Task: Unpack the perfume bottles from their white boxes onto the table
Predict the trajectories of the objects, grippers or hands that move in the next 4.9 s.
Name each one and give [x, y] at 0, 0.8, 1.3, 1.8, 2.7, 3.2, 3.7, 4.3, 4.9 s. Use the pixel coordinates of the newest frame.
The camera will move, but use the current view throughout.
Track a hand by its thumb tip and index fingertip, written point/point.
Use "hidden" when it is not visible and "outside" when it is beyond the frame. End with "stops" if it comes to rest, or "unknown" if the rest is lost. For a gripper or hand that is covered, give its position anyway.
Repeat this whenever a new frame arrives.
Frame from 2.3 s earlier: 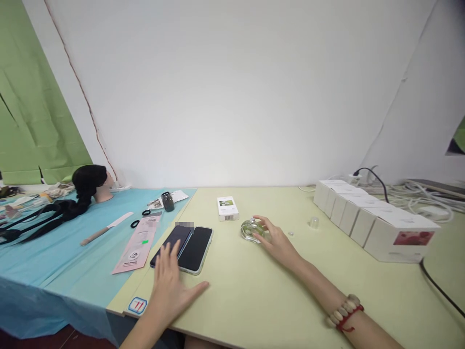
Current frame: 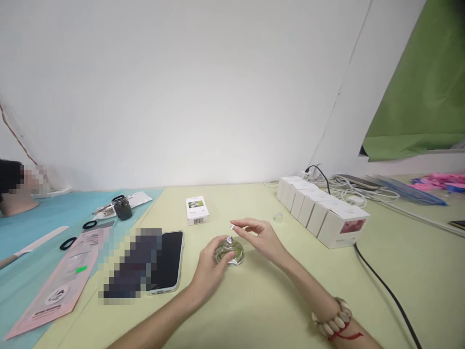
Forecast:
small silver spray nozzle: [232, 228] [228, 236] [229, 238] [228, 238] [229, 239] [230, 238] [229, 238] [229, 237] hidden
clear and silver perfume cap: [278, 217] [278, 217] [278, 217] [278, 217] [263, 221] [234, 223] [234, 227] [239, 220] [232, 228]
right hand: [236, 228]/[230, 224] [229, 241]/[227, 235] [232, 236]/[226, 222] [235, 236]/[228, 215] [263, 222]/[257, 216] [239, 222]/[233, 213] [232, 231]/[229, 224] [239, 223]/[236, 213] [237, 227]/[229, 220]

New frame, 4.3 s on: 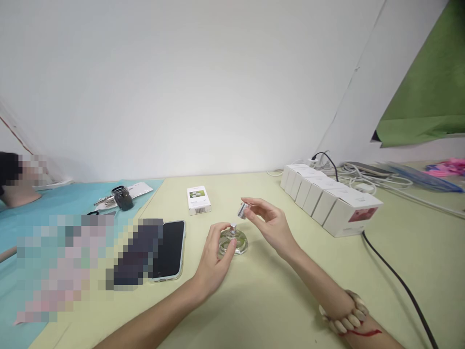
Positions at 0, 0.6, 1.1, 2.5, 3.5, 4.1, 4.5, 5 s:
clear and silver perfume cap: [243, 209] [235, 218] [233, 219] [237, 213] [240, 213] [233, 227] [235, 219] [232, 228]
left hand: [234, 240]/[234, 229] [234, 240]/[235, 228] [235, 236]/[236, 227] [234, 229]/[234, 225] [234, 234]/[233, 225] [241, 243]/[238, 229] [240, 240]/[233, 226] [242, 245]/[235, 225]
right hand: [243, 212]/[239, 202] [241, 217]/[232, 209] [239, 217]/[230, 211] [243, 211]/[237, 204] [245, 210]/[238, 203] [235, 226]/[229, 222] [240, 217]/[234, 211] [234, 227]/[229, 221]

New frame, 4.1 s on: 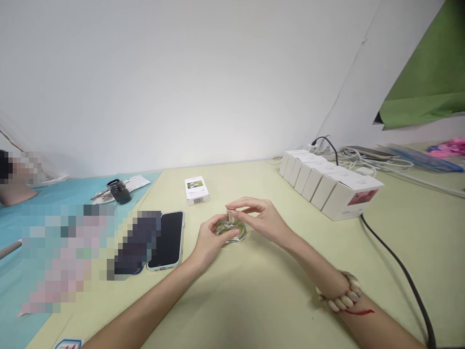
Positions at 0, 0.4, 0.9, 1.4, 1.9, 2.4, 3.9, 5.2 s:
round glass perfume bottle: [231, 230] [231, 229] [230, 229] [233, 231] [246, 212] [251, 204] [245, 206] [230, 217]
white perfume box with green picture: [196, 190] [196, 190] [196, 190] [196, 190] [198, 188] [219, 211] [244, 252] [233, 231]
clear and silver perfume cap: [231, 214] [232, 207] [229, 216] [233, 216] [246, 198] [256, 193] [256, 190] [237, 207]
left hand: [240, 230]/[236, 217] [239, 227]/[231, 214] [240, 232]/[233, 213] [215, 221]/[212, 200] [217, 197]/[209, 187] [224, 226]/[215, 204] [247, 231]/[237, 221] [237, 232]/[220, 212]
right hand: [233, 213]/[227, 210] [238, 204]/[232, 199] [232, 214]/[227, 209] [231, 237]/[226, 202] [245, 214]/[241, 196] [253, 205]/[250, 184] [243, 207]/[252, 182] [231, 220]/[228, 199]

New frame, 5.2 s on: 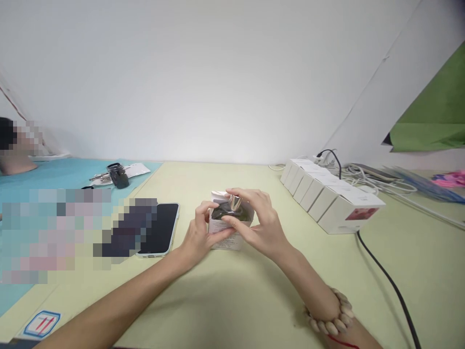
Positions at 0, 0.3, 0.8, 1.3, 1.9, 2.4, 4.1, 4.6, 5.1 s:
white perfume box with green picture: [227, 227] [228, 225] [225, 222] [227, 220] [227, 218] [227, 219] [223, 221] [226, 218] [229, 221]
left hand: [230, 230]/[216, 207] [230, 229]/[216, 206] [228, 224]/[210, 204] [226, 221]/[222, 212] [224, 219]/[222, 210] [227, 218]/[223, 211] [223, 215]/[217, 206] [234, 246]/[215, 196] [229, 246]/[227, 206]
right hand: [227, 216]/[227, 194] [234, 212]/[227, 209] [240, 209]/[237, 212] [245, 202]/[233, 201] [241, 206]/[245, 199] [242, 201]/[233, 192] [238, 207]/[228, 213] [225, 227]/[226, 196] [224, 233]/[227, 199]

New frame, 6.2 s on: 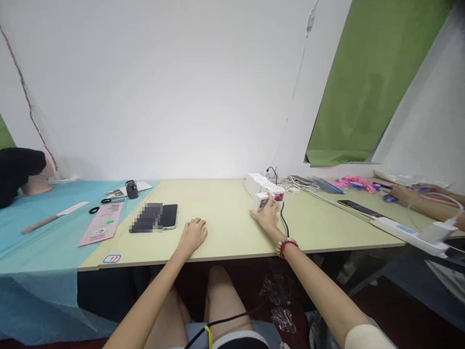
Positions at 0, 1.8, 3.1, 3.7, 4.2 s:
white perfume box with green picture: [264, 206] [274, 207] hidden [274, 206] [275, 207]
right hand: [251, 211]/[269, 194] [264, 196]/[277, 187] unknown

